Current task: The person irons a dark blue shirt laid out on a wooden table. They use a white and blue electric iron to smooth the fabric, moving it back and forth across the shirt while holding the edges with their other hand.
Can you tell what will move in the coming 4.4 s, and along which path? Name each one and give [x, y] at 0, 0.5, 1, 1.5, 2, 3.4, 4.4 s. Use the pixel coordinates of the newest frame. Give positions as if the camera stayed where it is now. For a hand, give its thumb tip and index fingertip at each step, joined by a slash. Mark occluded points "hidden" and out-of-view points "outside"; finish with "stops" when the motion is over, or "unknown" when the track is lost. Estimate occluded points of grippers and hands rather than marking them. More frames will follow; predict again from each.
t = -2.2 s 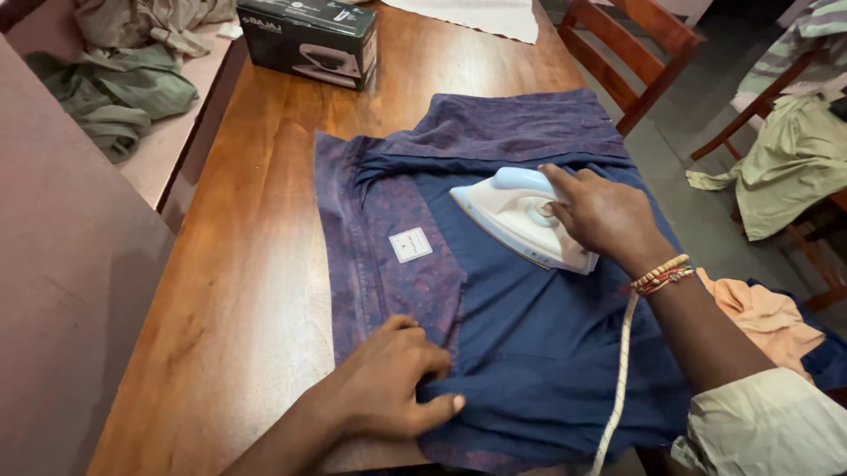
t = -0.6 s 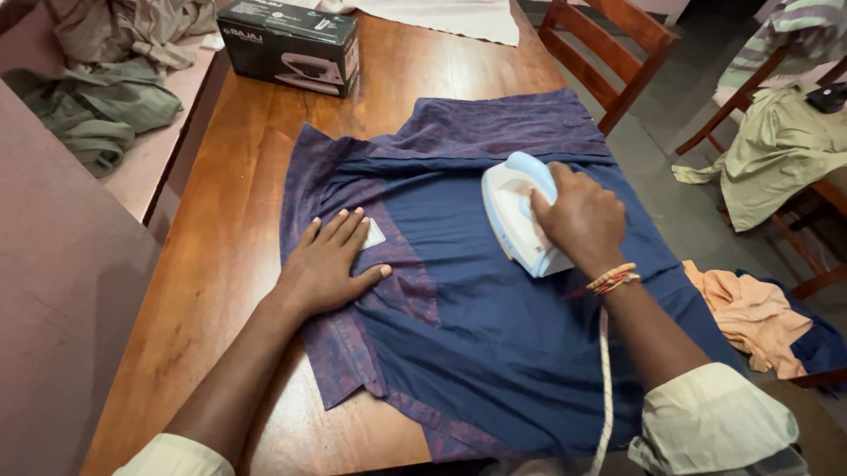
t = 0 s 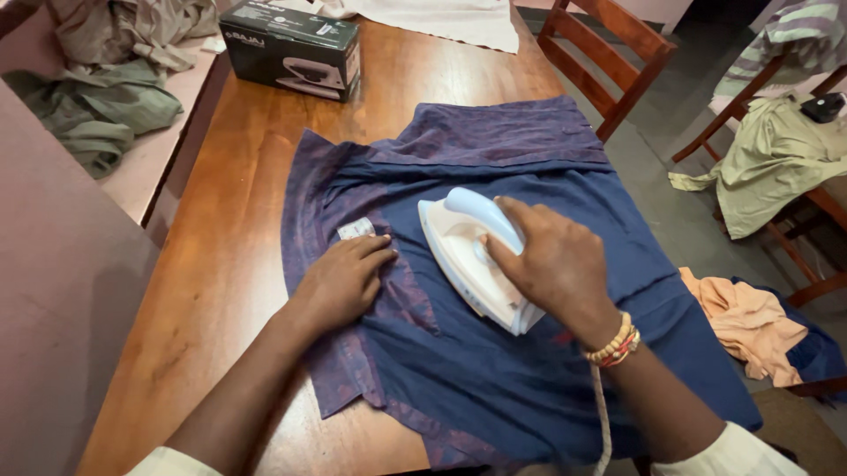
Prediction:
white and blue electric iron: [479, 259] [455, 284] [484, 255] [462, 280] [446, 288] [538, 287] [431, 283]
left hand: [379, 275]/[394, 249] [393, 321]/[376, 233] [357, 341]/[375, 245] [388, 291]/[359, 243] [378, 330]/[352, 231] [338, 342]/[349, 239] [386, 317]/[349, 226]
right hand: [486, 239]/[498, 199] [460, 268]/[472, 224] [494, 231]/[508, 199] [471, 263]/[482, 219] [455, 272]/[461, 229] [546, 267]/[563, 232] [433, 261]/[447, 231]

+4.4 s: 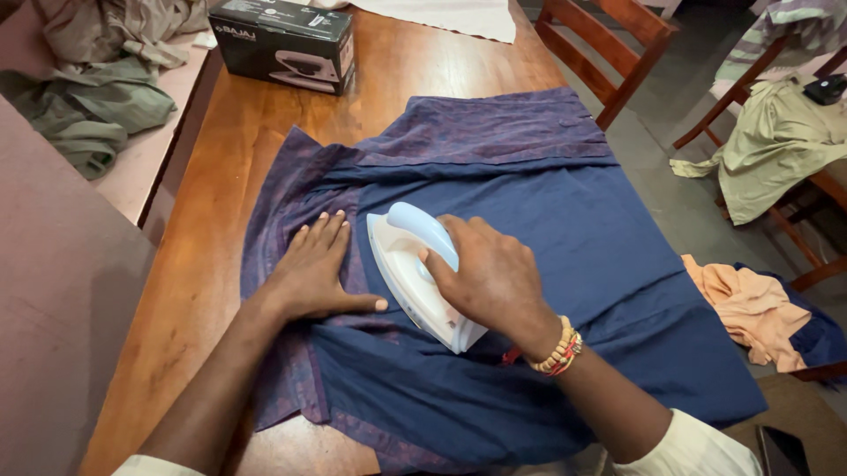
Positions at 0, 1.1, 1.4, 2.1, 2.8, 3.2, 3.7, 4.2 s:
white and blue electric iron: [423, 275] [411, 269] [422, 264] [460, 249] [505, 253] [534, 241] [572, 242] [614, 248]
left hand: [380, 310]/[341, 219] [371, 322]/[334, 221] stops
right hand: [424, 253]/[439, 222] [396, 240]/[390, 202] [411, 235]/[410, 196] [456, 214]/[462, 184] [510, 207]/[504, 189] [543, 197]/[539, 184] [584, 198]/[579, 188] [632, 205]/[628, 195]

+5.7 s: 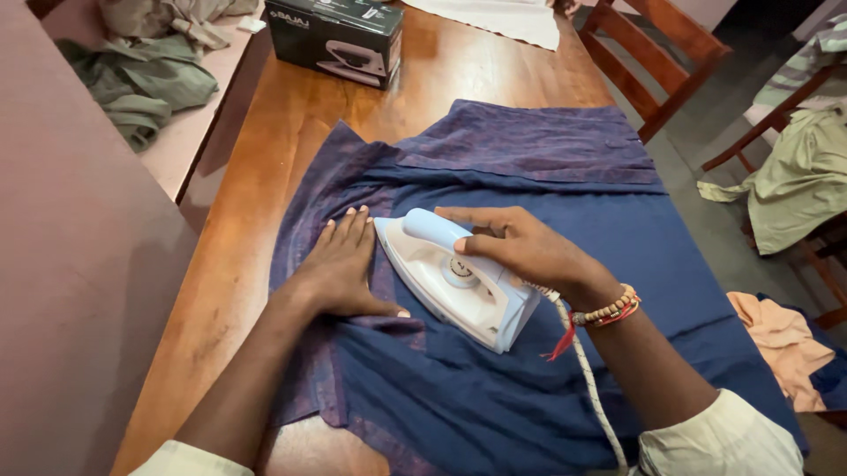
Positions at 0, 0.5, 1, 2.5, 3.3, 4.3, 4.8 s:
white and blue electric iron: [457, 278] [443, 262] [464, 284] [523, 281] [525, 282] [459, 258] [465, 243]
left hand: [400, 320]/[365, 217] [403, 321]/[364, 217] [402, 322]/[363, 218] [397, 267]/[362, 213] [406, 180]/[402, 170] [381, 196]/[395, 179] [386, 186]/[386, 173]
right hand: [460, 247]/[437, 216] [447, 224]/[429, 202] [472, 251]/[451, 226] [533, 243]/[520, 217] [535, 243]/[521, 219] [463, 213]/[444, 195] [469, 201]/[454, 182]

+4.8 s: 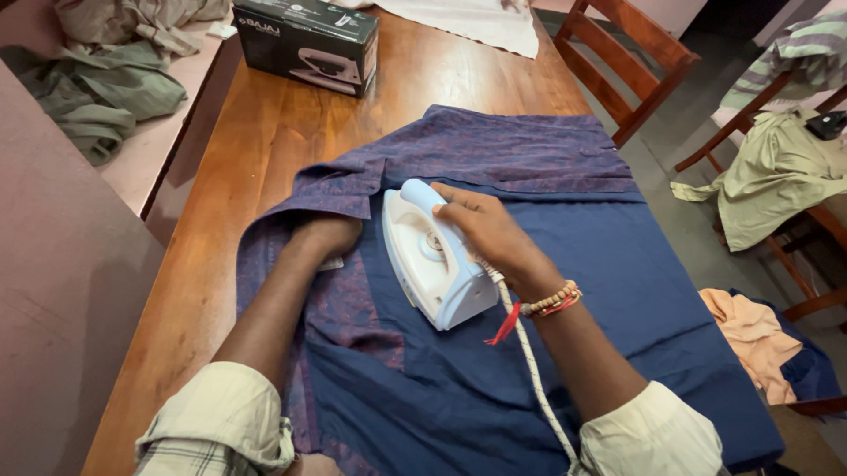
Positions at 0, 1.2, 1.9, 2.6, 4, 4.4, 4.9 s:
white and blue electric iron: [435, 254] [543, 241] [604, 255] [617, 265] [431, 323] [417, 374] [416, 373]
left hand: [357, 197]/[357, 183] [368, 198]/[359, 181] [363, 199]/[355, 185] [360, 190]/[361, 171] [374, 206]/[384, 187] [373, 209]/[382, 192] [370, 209]/[371, 190]
right hand: [437, 211]/[423, 192] [562, 203]/[544, 191] [632, 218]/[617, 207] [650, 227]/[628, 218] [440, 284]/[408, 264] [425, 345]/[396, 309] [431, 334]/[402, 300]

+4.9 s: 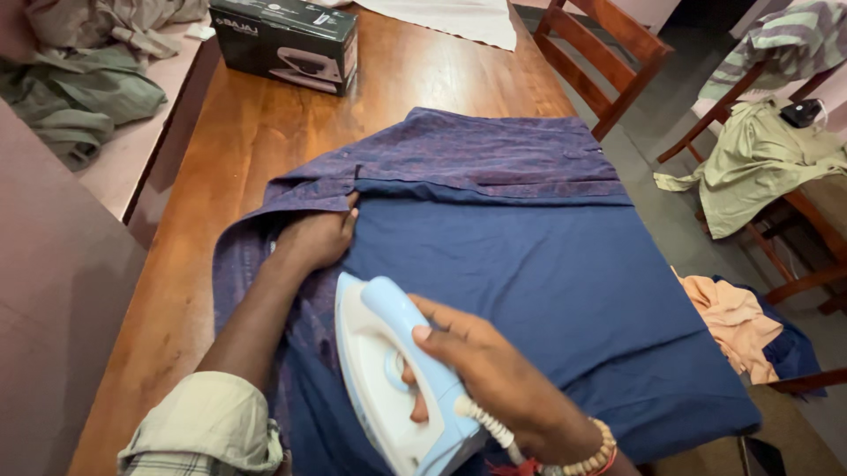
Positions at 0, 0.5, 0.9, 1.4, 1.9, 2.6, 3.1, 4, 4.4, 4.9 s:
white and blue electric iron: [404, 377] [396, 332] [425, 316] [458, 302] [497, 293] [555, 298] [594, 294] [654, 305] [654, 297] [441, 319]
left hand: [356, 211]/[357, 192] [357, 204]/[351, 186] [356, 211]/[348, 193] [357, 209]/[338, 190] [355, 211]/[340, 193] [353, 209]/[335, 189] [351, 210]/[335, 189] [351, 208]/[328, 183] [351, 210]/[336, 185] [354, 210]/[339, 189]
right hand: [418, 337]/[389, 303] [396, 285]/[373, 261] [429, 271]/[407, 250] [469, 256]/[445, 241] [515, 246]/[489, 238] [582, 256]/[557, 247] [624, 252]/[599, 259] [697, 269]/[674, 273] [694, 260]/[672, 254] [459, 277]/[427, 252]

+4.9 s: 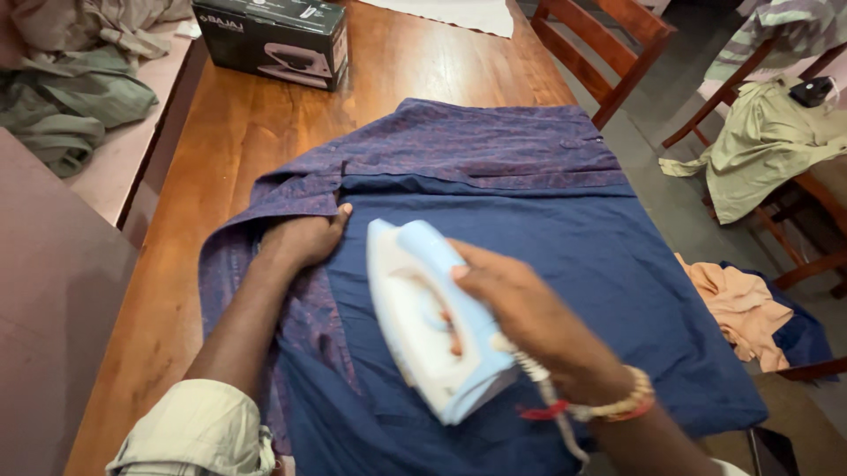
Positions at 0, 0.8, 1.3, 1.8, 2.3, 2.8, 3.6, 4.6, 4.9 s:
white and blue electric iron: [437, 317] [425, 309] [453, 289] [474, 286] [515, 282] [568, 275] [633, 288] [645, 270] [469, 312]
left hand: [351, 207]/[336, 186] [351, 203]/[338, 179] [398, 235]/[396, 206] [392, 234]/[390, 212] [375, 229]/[368, 198] [374, 229]/[368, 198] [370, 229]/[365, 198] [368, 225]/[365, 195] [359, 201]/[363, 183]
right hand: [454, 274]/[422, 249] [425, 263]/[404, 244] [462, 238]/[439, 230] [487, 236]/[462, 227] [535, 234]/[512, 227] [598, 232]/[573, 234] [671, 248]/[647, 255] [704, 234]/[671, 223] [499, 267]/[467, 242]

